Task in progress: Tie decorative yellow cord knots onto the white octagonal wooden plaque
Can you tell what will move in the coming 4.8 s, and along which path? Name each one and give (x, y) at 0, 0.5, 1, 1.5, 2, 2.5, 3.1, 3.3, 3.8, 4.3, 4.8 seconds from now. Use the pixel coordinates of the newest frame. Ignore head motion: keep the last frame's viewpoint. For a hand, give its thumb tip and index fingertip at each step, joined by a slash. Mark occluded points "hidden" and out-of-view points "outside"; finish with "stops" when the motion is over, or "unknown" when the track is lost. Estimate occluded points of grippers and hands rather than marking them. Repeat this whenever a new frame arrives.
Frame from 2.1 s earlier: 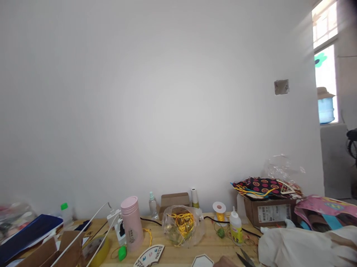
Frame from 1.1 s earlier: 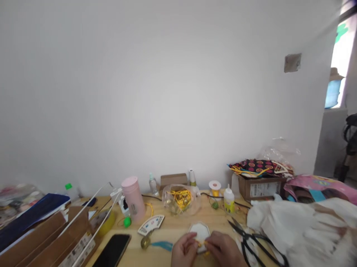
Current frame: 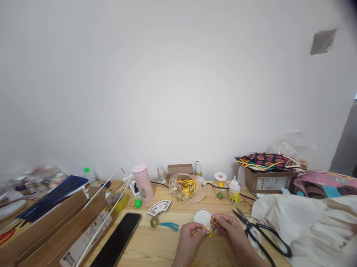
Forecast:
yellow knotted cord: (210, 231) (188, 219) (199, 214) (202, 215) (202, 215) (202, 216) (203, 217) (204, 218) (204, 218) (204, 220) (206, 222)
left hand: (206, 228)/(207, 230) (186, 215)/(187, 216) (199, 212)/(200, 213) (200, 212)/(202, 214) (202, 216)/(203, 216) (199, 212)/(201, 216) (203, 216)/(205, 216) (203, 216)/(205, 217) (201, 215)/(203, 216) (203, 217)/(204, 219) (205, 218)/(206, 219)
right hand: (215, 215)/(212, 220) (215, 215)/(212, 212) (200, 215)/(197, 214) (203, 211)/(200, 217) (206, 208)/(202, 216) (206, 209)/(204, 218) (207, 207)/(208, 216) (207, 208)/(212, 217) (210, 204)/(212, 212) (202, 212)/(206, 223) (203, 212)/(207, 219)

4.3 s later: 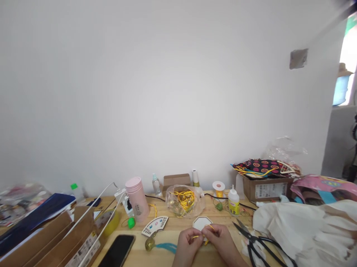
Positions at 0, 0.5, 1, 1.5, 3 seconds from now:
left hand: (203, 235)/(205, 237) (205, 235)/(207, 236) (208, 238)/(208, 241) (207, 240)/(207, 244) (211, 241)/(204, 245)
right hand: (202, 229)/(207, 242) (203, 229)/(208, 236) (206, 224)/(207, 231) (205, 232)/(204, 241) (205, 229)/(207, 240)

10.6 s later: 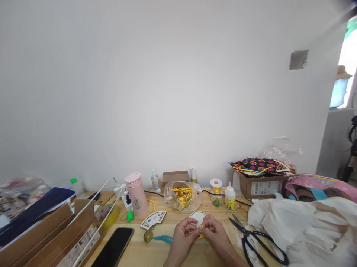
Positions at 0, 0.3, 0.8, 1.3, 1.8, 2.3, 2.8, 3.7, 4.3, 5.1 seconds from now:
left hand: (201, 229)/(198, 224) (196, 224)/(193, 221) (197, 226)/(196, 221) (199, 230)/(199, 228) (201, 231)/(202, 230) (199, 230)/(199, 230) (199, 230)/(199, 230) (199, 230)/(200, 231) (199, 228)/(201, 230) (199, 228)/(200, 227)
right hand: (202, 228)/(203, 231) (222, 211)/(223, 223) (203, 229)/(204, 232) (200, 229)/(201, 235) (200, 229)/(200, 234) (204, 222)/(203, 231) (203, 220)/(201, 225) (210, 215)/(207, 208) (204, 224)/(202, 230) (204, 223)/(202, 229)

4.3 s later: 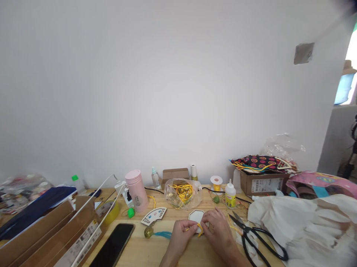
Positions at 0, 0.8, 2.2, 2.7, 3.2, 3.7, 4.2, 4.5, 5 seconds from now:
yellow knotted cord: (200, 230) (199, 230) (201, 230) (200, 229) (200, 228) (195, 225) (200, 224) (202, 225) (197, 223)
right hand: (204, 221)/(201, 226) (203, 220)/(202, 225) (205, 218)/(203, 223) (206, 217)/(204, 222) (205, 217)/(204, 223) (203, 217)/(203, 224) (200, 226)/(195, 220) (202, 225)/(198, 224) (203, 223)/(199, 226)

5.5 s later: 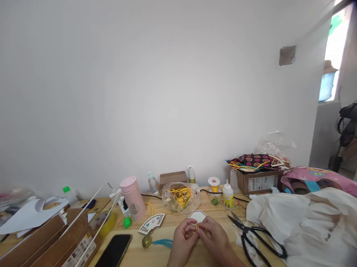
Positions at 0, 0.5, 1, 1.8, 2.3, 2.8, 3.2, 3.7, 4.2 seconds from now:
yellow knotted cord: (197, 227) (201, 233) (199, 233) (200, 233) (201, 236) (197, 235) (199, 236) (195, 234) (200, 235)
left hand: (199, 232)/(197, 223) (197, 229)/(194, 222) (198, 229)/(195, 223) (200, 231)/(202, 230) (200, 230)/(201, 231) (194, 230)/(197, 228) (195, 228)/(199, 227) (192, 225)/(194, 226) (198, 227)/(200, 229)
right hand: (200, 229)/(195, 233) (220, 206)/(220, 232) (204, 229)/(204, 232) (201, 227)/(199, 233) (206, 216)/(205, 221) (206, 217)/(205, 221) (207, 215)/(205, 218) (205, 221)/(204, 224) (207, 214)/(205, 215)

